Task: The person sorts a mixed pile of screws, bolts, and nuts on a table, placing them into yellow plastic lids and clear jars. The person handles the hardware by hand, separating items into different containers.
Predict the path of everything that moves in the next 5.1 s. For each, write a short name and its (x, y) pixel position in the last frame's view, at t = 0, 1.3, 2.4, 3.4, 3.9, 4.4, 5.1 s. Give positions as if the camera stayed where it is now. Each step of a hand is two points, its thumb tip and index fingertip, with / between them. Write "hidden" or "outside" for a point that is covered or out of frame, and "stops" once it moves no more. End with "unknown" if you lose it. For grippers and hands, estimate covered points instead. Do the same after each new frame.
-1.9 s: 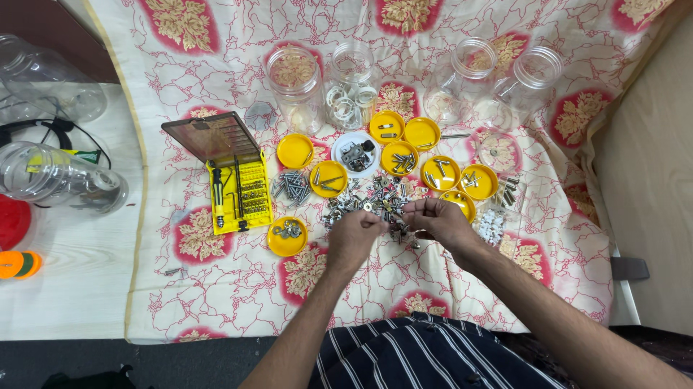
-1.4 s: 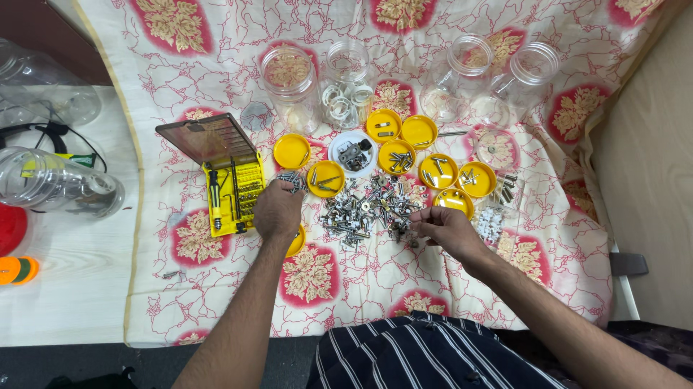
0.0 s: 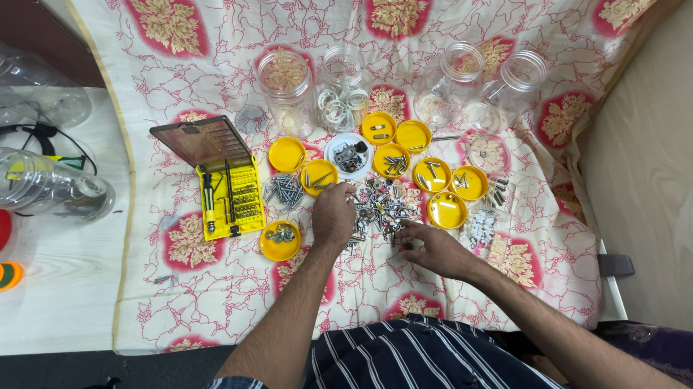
white cable clip: hidden (354, 183) (391, 212) (406, 227) (416, 223) (455, 217) hidden
left hand: (350, 201)/(351, 191) (353, 186)/(350, 178) (390, 202)/(391, 201) (407, 235)/(412, 224) (410, 230)/(415, 214) (404, 212)/(401, 205) (405, 202)/(408, 196)
right hand: (404, 257)/(398, 240) (406, 231)/(399, 217) (407, 224)/(405, 206) (411, 226)/(407, 227) (421, 218)/(409, 218) (462, 218)/(455, 215) (428, 208)/(420, 206)

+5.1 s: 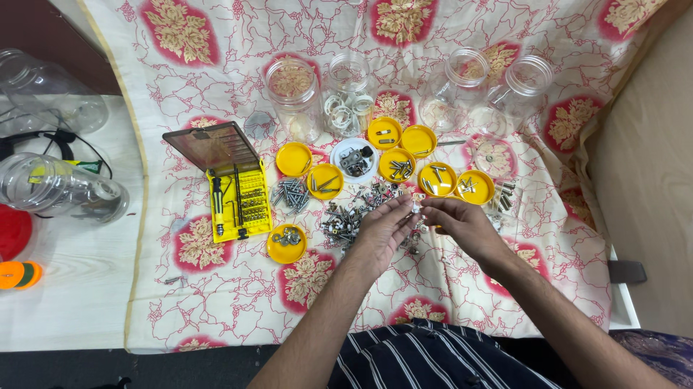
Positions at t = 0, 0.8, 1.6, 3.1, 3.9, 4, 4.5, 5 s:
white cable clip: (417, 209) (429, 215) (472, 222) hidden hidden hidden hidden hidden
white cable clip: hidden hidden hidden hidden (417, 242) (424, 235) (488, 225) hidden
left hand: (407, 205)/(410, 199) (426, 217)/(424, 210) (410, 226)/(408, 216) (405, 230)/(409, 229) (413, 249)/(411, 245) (411, 251)/(413, 246) (443, 266)/(443, 257) (445, 227)/(443, 230)
right hand: (430, 211)/(422, 209) (427, 225)/(422, 225) (472, 226)/(474, 220) (460, 233)/(460, 232) (425, 251)/(427, 244) (436, 240)/(437, 233) (492, 230)/(491, 226) (463, 235)/(461, 223)

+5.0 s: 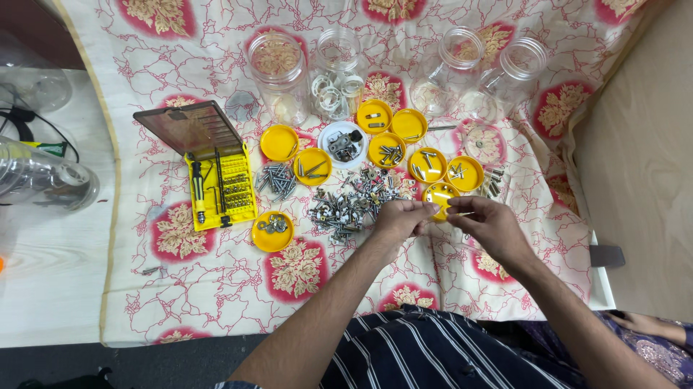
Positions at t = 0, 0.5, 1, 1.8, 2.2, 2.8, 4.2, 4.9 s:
white cable clip: (442, 207) (434, 194) (433, 194) (463, 212) hidden hidden hidden hidden
white cable clip: hidden hidden hidden (411, 208) (415, 212) (481, 212) hidden hidden
short metal bolt: hidden hidden hidden hidden hidden hidden (380, 216) (455, 187)
left hand: (436, 210)/(433, 213) (429, 196)/(431, 193) (431, 191)/(429, 184) (416, 211)/(420, 193) (422, 214)/(424, 210) (361, 239)/(351, 214) (356, 220)/(349, 213) (357, 231)/(350, 202)
right hand: (454, 218)/(452, 206) (445, 196)/(437, 192) (447, 188)/(437, 191) (467, 209)/(463, 208) (425, 206)/(418, 222) (484, 213)/(485, 213) (384, 222)/(381, 211) (463, 196)/(462, 190)

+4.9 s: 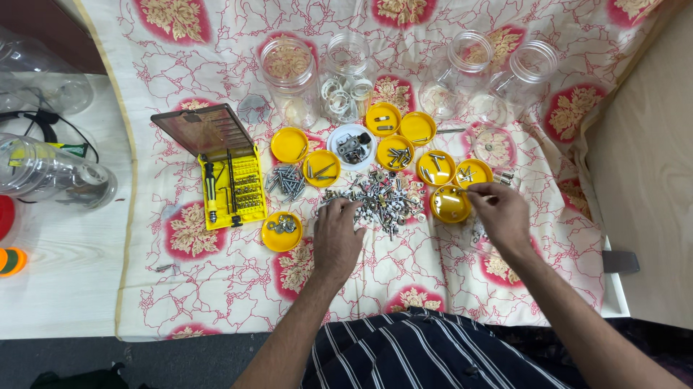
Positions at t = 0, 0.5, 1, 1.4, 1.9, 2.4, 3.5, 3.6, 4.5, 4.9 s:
short metal bolt: (463, 190) (503, 182) hidden hidden hidden hidden hidden hidden hidden hidden
white cable clip: hidden hidden hidden (391, 210) (422, 209) (475, 205) (478, 202) (473, 206) hidden hidden
long steel screw: hidden hidden hidden hidden hidden hidden hidden hidden (383, 193) (402, 212)
left hand: (365, 233)/(358, 204) (366, 222)/(357, 195) (388, 214)/(386, 191) (375, 216)/(374, 206) (384, 213)/(392, 203) (382, 209)/(384, 206) (382, 211)/(384, 206) (386, 206)/(384, 203) (384, 202)/(379, 189) (405, 213)/(407, 211)
right hand: (472, 200)/(471, 194) (506, 190)/(508, 183) (396, 217)/(398, 201) (394, 219)/(396, 208) (425, 209)/(420, 205) (479, 209)/(478, 207) (485, 205)/(480, 199) (479, 206)/(474, 199) (432, 216)/(429, 222) (420, 223)/(415, 219)

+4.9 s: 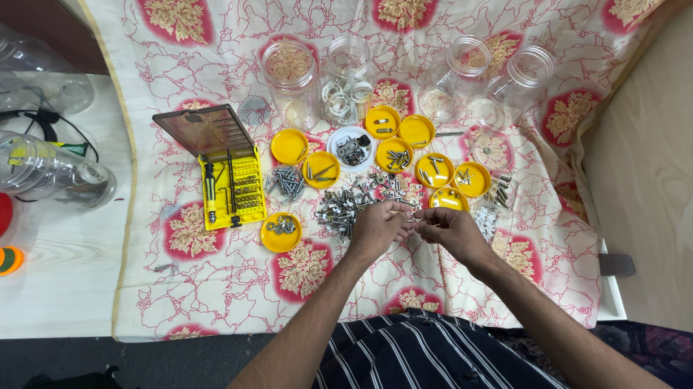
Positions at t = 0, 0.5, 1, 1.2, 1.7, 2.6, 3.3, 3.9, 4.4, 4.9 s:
long steel screw: (403, 214) (404, 223) (327, 175) hidden hidden hidden hidden hidden hidden hidden
left hand: (406, 214)/(408, 213) (405, 227)/(405, 225) (334, 173)/(331, 171) (341, 187)/(336, 178) (384, 240)/(377, 207) (391, 223)/(391, 205) (392, 230)/(393, 209) (381, 210)/(379, 200) (384, 203)/(384, 171) (382, 215)/(386, 191)
right hand: (421, 225)/(416, 221) (416, 227)/(412, 231) (418, 230)/(411, 229) (423, 236)/(414, 230) (422, 240)/(419, 232) (400, 223)/(399, 217) (402, 236)/(398, 205) (404, 216)/(406, 212) (399, 212)/(395, 182) (395, 225)/(389, 200)

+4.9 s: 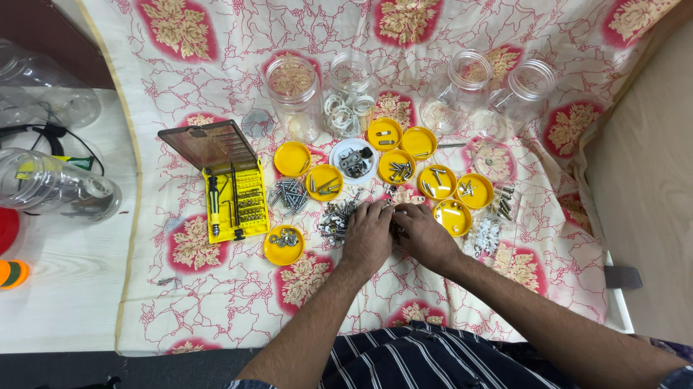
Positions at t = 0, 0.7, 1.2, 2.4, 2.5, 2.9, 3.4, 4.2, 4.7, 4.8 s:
steel screw: hidden hidden hidden (387, 211) (389, 208) (392, 202) (397, 213) (289, 196) hidden hidden
left hand: (385, 231)/(388, 207) (390, 227)/(388, 217) (388, 221)/(387, 213) (391, 213)/(389, 208) (394, 207)/(390, 203) (391, 201)/(392, 197) (396, 216)/(394, 213) (295, 201)/(288, 196) (380, 236)/(372, 209) (382, 234)/(377, 211)
right hand: (398, 240)/(391, 216) (402, 224)/(402, 218) (406, 225)/(404, 221) (404, 218)/(405, 217) (403, 219)/(402, 214) (403, 210)/(400, 204) (408, 213)/(406, 218) (412, 225)/(410, 218) (394, 256)/(388, 218) (393, 256)/(386, 219)

